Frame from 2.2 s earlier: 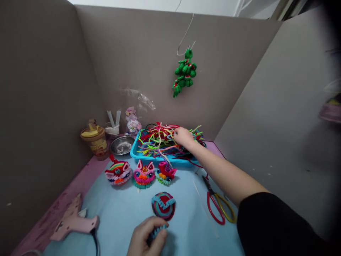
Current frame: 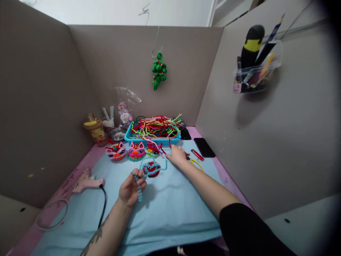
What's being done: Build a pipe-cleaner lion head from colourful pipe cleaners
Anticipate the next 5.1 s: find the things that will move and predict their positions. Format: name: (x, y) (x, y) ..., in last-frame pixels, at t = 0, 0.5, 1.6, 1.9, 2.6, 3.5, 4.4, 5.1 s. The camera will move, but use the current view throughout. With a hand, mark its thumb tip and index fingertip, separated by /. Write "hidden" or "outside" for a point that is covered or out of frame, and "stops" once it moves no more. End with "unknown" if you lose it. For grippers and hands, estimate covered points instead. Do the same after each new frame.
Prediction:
coiled light blue pipe cleaner: (139, 188) (137, 186) (135, 183) (135, 182) (139, 200) hidden (126, 192) (126, 192)
long light blue pipe cleaner: (155, 169) (152, 167) (150, 167) (149, 165) (159, 189) (157, 207) (152, 244) (161, 189)
red pipe cleaner: (170, 144) (174, 149) (154, 119) hidden hidden hidden hidden hidden
left hand: (134, 174)/(135, 176) (133, 171)/(134, 172) (133, 170)/(134, 171) (131, 170)/(132, 172) (137, 185)/(139, 188) (142, 183)/(141, 181) (167, 206)/(167, 205) (153, 198)/(155, 188)
right hand: (167, 154)/(172, 148) (174, 154)/(172, 153) (157, 121)/(157, 121) unknown

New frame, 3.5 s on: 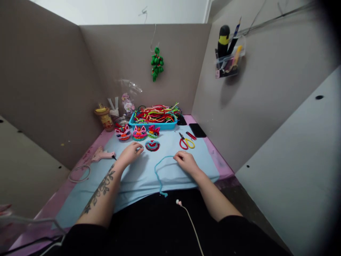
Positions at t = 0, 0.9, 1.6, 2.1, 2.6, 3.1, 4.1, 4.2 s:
long light blue pipe cleaner: (156, 168) (153, 185) (159, 154) (163, 141) (164, 142) (163, 136) (150, 150) (150, 149)
left hand: (144, 151)/(144, 150) (163, 163)/(164, 164) (153, 159)/(155, 154) (137, 151)/(139, 151) (156, 160)/(155, 159) (155, 162)/(157, 160) (118, 147)/(121, 150) (121, 148)/(122, 149)
right hand: (174, 157)/(174, 160) (168, 161)/(166, 163) (175, 154)/(172, 154) (185, 149)/(183, 150) (185, 146)/(183, 147) (185, 144)/(184, 144) (180, 152)/(177, 154) (177, 151)/(175, 153)

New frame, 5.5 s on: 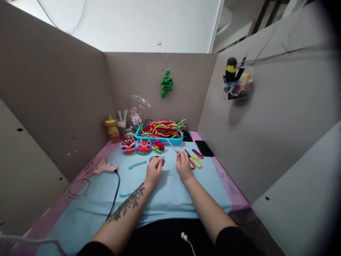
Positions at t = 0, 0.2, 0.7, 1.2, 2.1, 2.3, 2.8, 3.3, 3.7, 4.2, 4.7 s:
long light blue pipe cleaner: (127, 195) (165, 159) (129, 192) (128, 194) (127, 196) (126, 195) (126, 196) (126, 196) (126, 196) (127, 195) (129, 193)
thin white stick: (173, 147) (167, 159) stops
right hand: (179, 157)/(176, 152) (171, 162)/(168, 160) (169, 163)/(168, 159) (170, 163)/(166, 159) (171, 164)/(165, 163) (169, 163)/(165, 161) (168, 163)/(165, 161) (168, 163)/(166, 162) (168, 163)/(166, 162) (168, 164)/(165, 161) (170, 163)/(168, 164)

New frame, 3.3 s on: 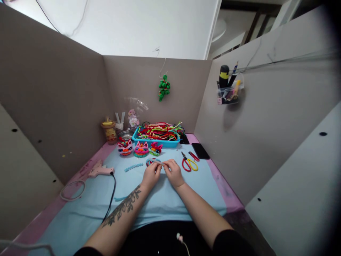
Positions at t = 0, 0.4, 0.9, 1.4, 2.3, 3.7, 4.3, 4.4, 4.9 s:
long light blue pipe cleaner: (122, 198) (122, 198) (123, 197) (125, 195) (127, 192) (129, 190) stops

